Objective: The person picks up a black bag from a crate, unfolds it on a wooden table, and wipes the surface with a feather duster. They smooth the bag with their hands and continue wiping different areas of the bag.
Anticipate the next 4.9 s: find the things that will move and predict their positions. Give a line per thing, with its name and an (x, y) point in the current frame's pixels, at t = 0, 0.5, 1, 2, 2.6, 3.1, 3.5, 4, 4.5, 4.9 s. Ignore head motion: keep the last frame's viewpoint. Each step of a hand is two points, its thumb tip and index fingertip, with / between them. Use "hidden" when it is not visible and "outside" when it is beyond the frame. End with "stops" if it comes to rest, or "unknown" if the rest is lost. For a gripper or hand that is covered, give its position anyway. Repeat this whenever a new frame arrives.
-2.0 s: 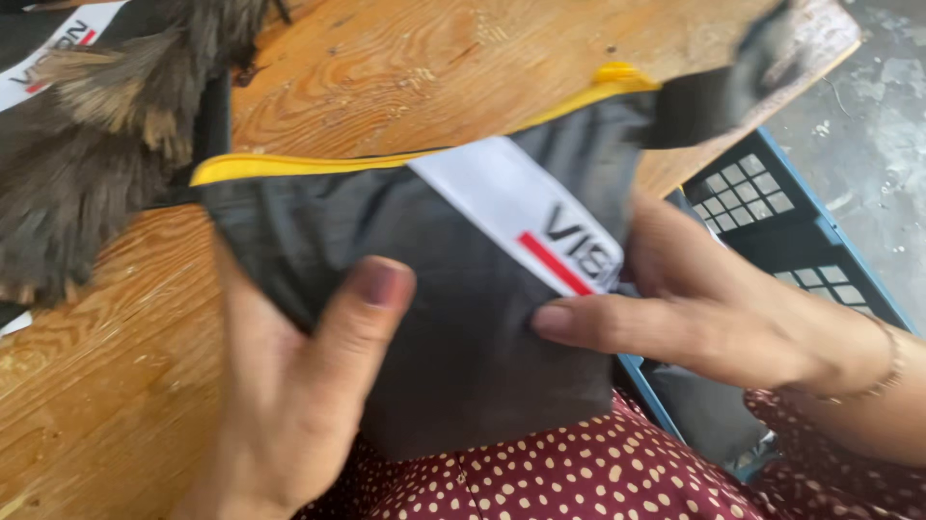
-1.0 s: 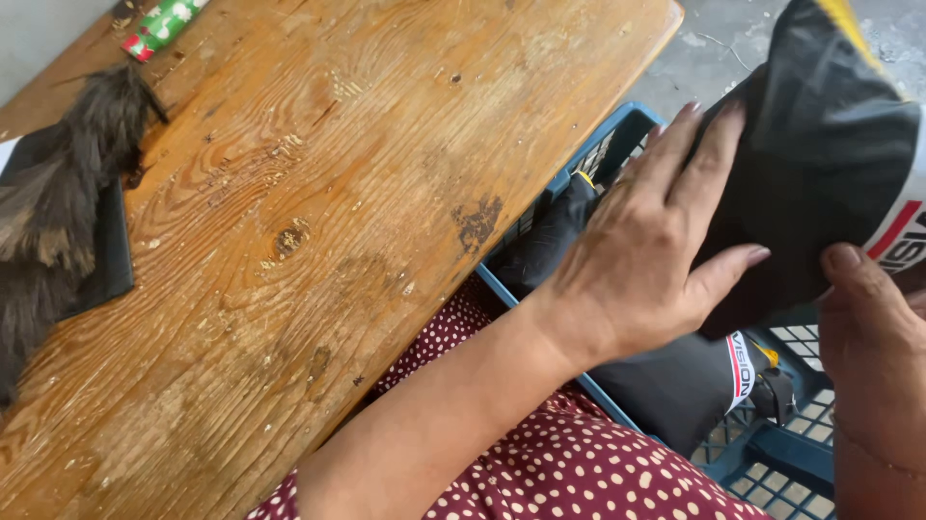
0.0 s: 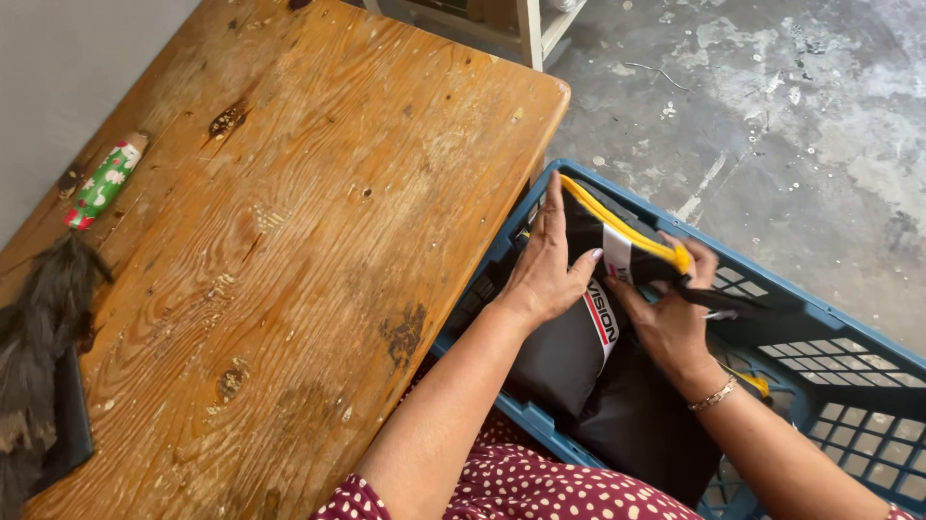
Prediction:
stuffed black pouch with yellow zipper: (615, 253) (602, 249) (593, 246) (582, 247) (584, 257) (584, 257) (584, 257) hidden hidden hidden
left hand: (597, 248)/(555, 162) (603, 267)/(580, 225) (596, 276)/(594, 224) (576, 271)/(586, 234) (564, 300)/(579, 273) (498, 427)/(515, 428) outside outside outside outside
right hand: (607, 282)/(658, 239) (614, 258)/(635, 252) (595, 293)/(622, 231) (568, 308)/(586, 253) (568, 345)/(559, 292) (532, 407)/(523, 355) (418, 514)/(407, 471) outside outside outside

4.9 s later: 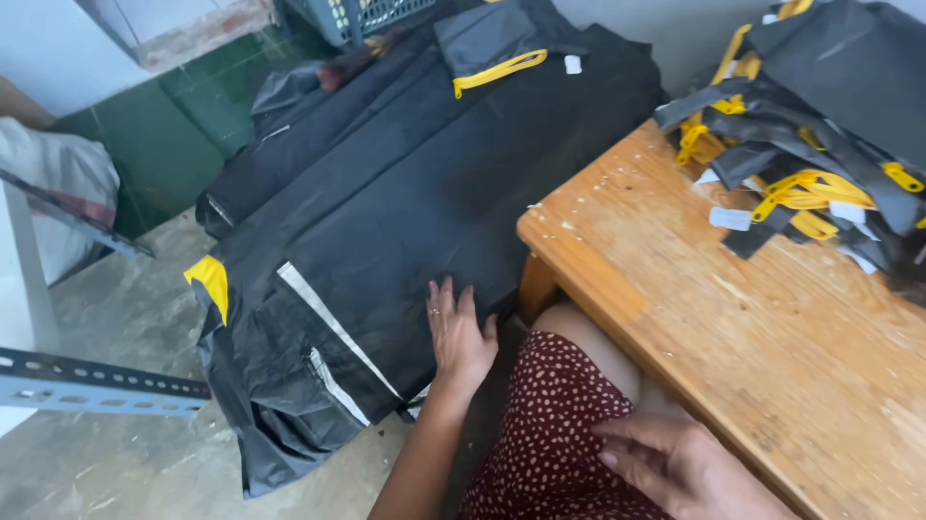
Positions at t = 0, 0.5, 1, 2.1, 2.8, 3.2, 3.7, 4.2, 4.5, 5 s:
black waterproof garment with reflective stripes: (441, 238) (441, 238) (414, 232) (407, 255) (401, 252) (416, 265) (438, 276) (441, 294) (434, 312) (439, 307)
left hand: (490, 317)/(469, 287) (485, 327)/(470, 264) (459, 311)/(448, 281) (371, 226)/(327, 210) (395, 237)/(358, 202) (456, 282)/(403, 228) (425, 320)/(425, 269) (468, 378)/(465, 358) (466, 413)/(452, 373) (476, 427)/(478, 415)
right hand: (603, 456)/(585, 436) (517, 367)/(507, 360) (461, 284)/(467, 300) (451, 317)/(469, 319) (420, 303)/(437, 331) (394, 361)/(400, 324) (414, 249)/(428, 284) (401, 323)/(458, 328) (396, 348)/(449, 352) (463, 360)/(488, 331)

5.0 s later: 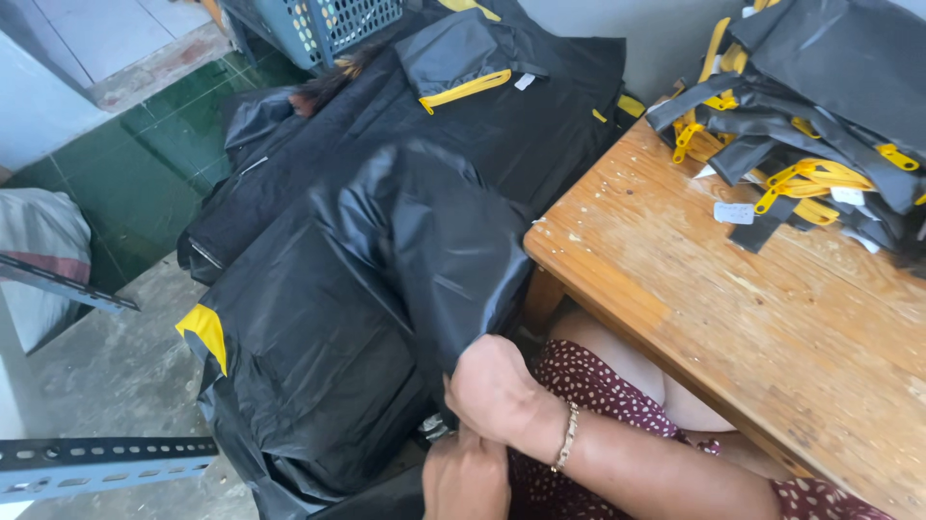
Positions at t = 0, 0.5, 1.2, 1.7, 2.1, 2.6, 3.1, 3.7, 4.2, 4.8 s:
black waterproof garment with reflective stripes: (456, 325) (540, 256) outside outside outside outside outside outside outside outside
left hand: (487, 446)/(490, 435) (543, 446)/(549, 420) outside outside outside outside outside outside outside outside
right hand: (476, 381)/(502, 353) (599, 377)/(603, 340) outside outside outside outside outside outside outside outside

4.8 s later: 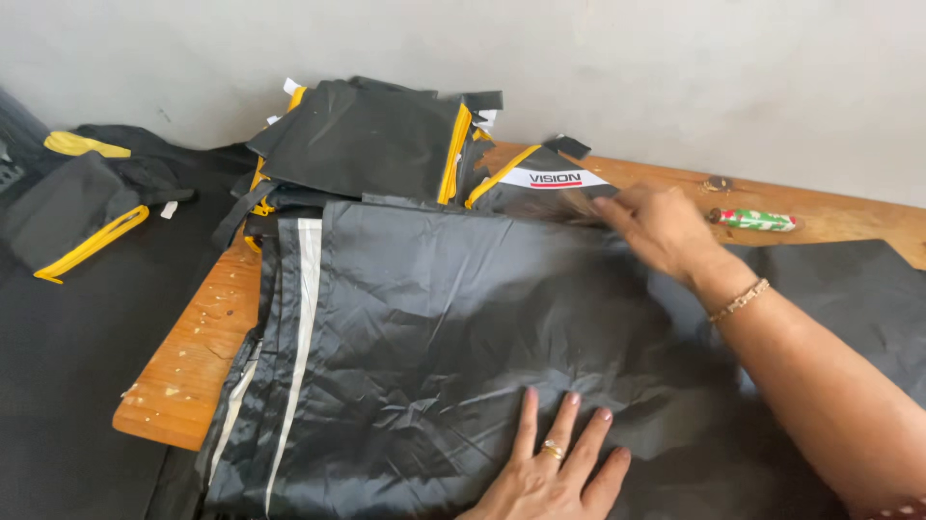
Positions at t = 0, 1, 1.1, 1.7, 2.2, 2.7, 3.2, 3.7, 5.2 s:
feather duster: (600, 207) (594, 208) (591, 191) outside (481, 75) (522, 350) (582, 347) (654, 322) (652, 331)
flat black pouch with yellow zipper: (547, 191) (556, 181) (568, 175) (649, 133) (381, 140) stops
left hand: (618, 471)/(626, 457) (637, 477)/(616, 422) (641, 461)/(625, 373) (623, 441)/(604, 358) (621, 446)/(604, 361) (617, 463)/(591, 398) (605, 443)/(563, 408) (600, 442)/(571, 358) (541, 383)/(490, 330)
right hand: (601, 206)/(623, 227) (666, 228)/(660, 211) (678, 214)/(677, 195) (733, 30)/outside (563, 133)/(583, 63) (648, 398)/(608, 347) (705, 460)/(671, 401) (755, 448)/(727, 390) (765, 440)/(728, 397)

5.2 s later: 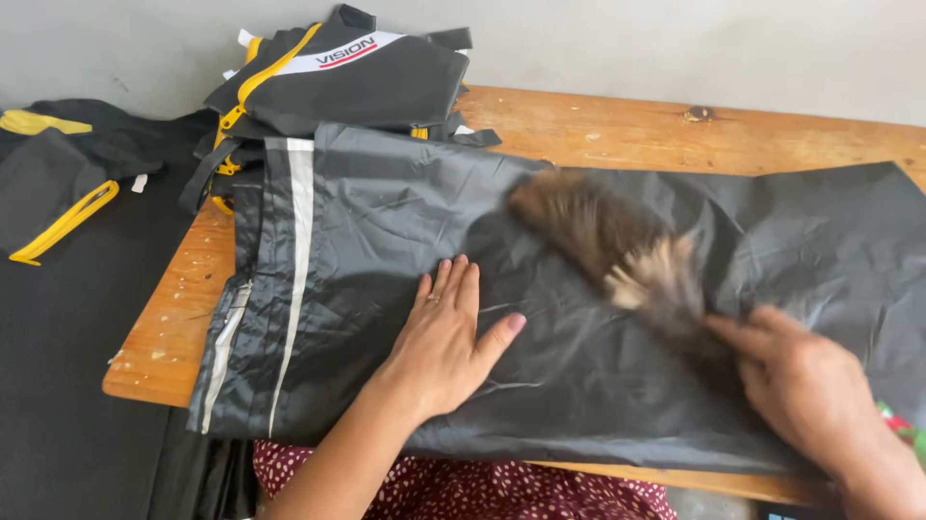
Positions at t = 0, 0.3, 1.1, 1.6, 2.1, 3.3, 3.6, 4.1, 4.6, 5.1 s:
black waterproof garment with reflective stripes: (572, 311) (572, 311) (562, 319) (559, 324) (554, 319) (545, 318) (545, 315) (514, 330) stops
feather duster: (637, 267) (627, 268) (570, 326) (574, 304) (650, 290) (686, 267) (627, 287) (719, 262) (751, 264) (706, 257)
left hand: (522, 318)/(472, 274) (604, 424)/(571, 328) (561, 467)/(593, 423) (557, 351)/(547, 287) (575, 229)/(558, 197) (500, 166)/(521, 174) (510, 180)/(517, 176) (503, 277)/(464, 210) (587, 254)/(546, 195) (575, 230)/(525, 182)
right hand: (746, 360)/(710, 323) (749, 372)/(711, 323) (718, 330)/(660, 310) (719, 326)/(676, 298) (755, 379)/(727, 326) (766, 370)/(743, 319) (737, 384)/(709, 328) (791, 372)/(776, 329) (817, 382)/(801, 328) (773, 382)/(751, 327)

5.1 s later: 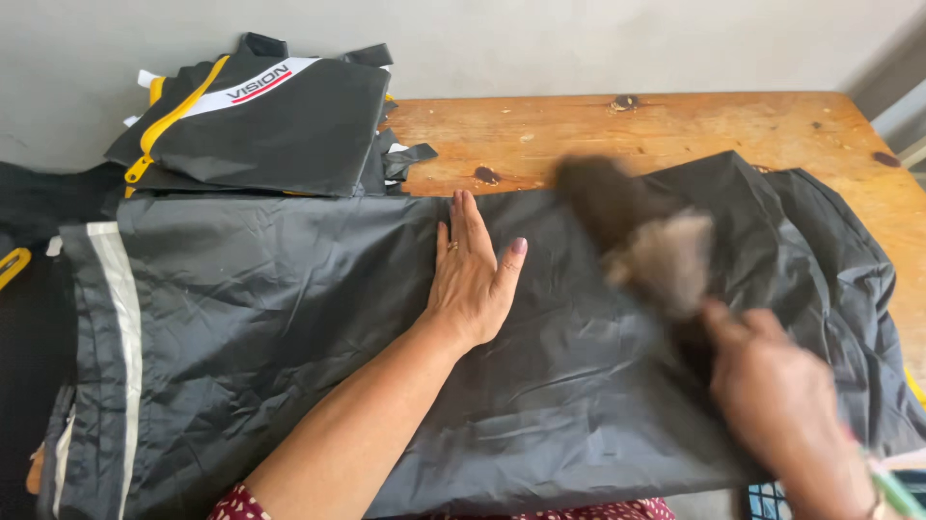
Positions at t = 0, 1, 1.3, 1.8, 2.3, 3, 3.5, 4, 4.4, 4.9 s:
black waterproof garment with reflective stripes: (477, 347) (477, 347) (477, 347) (484, 344) (490, 340) (483, 347) (484, 339) (494, 344) stops
feather duster: (651, 246) (618, 319) (604, 297) (558, 412) (685, 237) (616, 237) (678, 173) (828, 136) (636, 243) (523, 298)
left hand: (517, 240)/(464, 195) (439, 186)/(450, 189) (443, 185)/(455, 187) (480, 212)/(467, 186) (488, 220)/(456, 213) (472, 223)/(475, 232) (480, 236)/(474, 237) (539, 390)/(550, 400) (549, 431)/(548, 417) (573, 435)/(577, 408)
right hand: (728, 359)/(702, 308) (762, 398)/(711, 364) (730, 383)/(675, 343) (720, 408)/(668, 378) (792, 324)/(780, 285) (688, 311)/(695, 291) (745, 286)/(756, 273) (838, 289)/(842, 249) (792, 309)/(759, 259) (669, 311)/(606, 274)

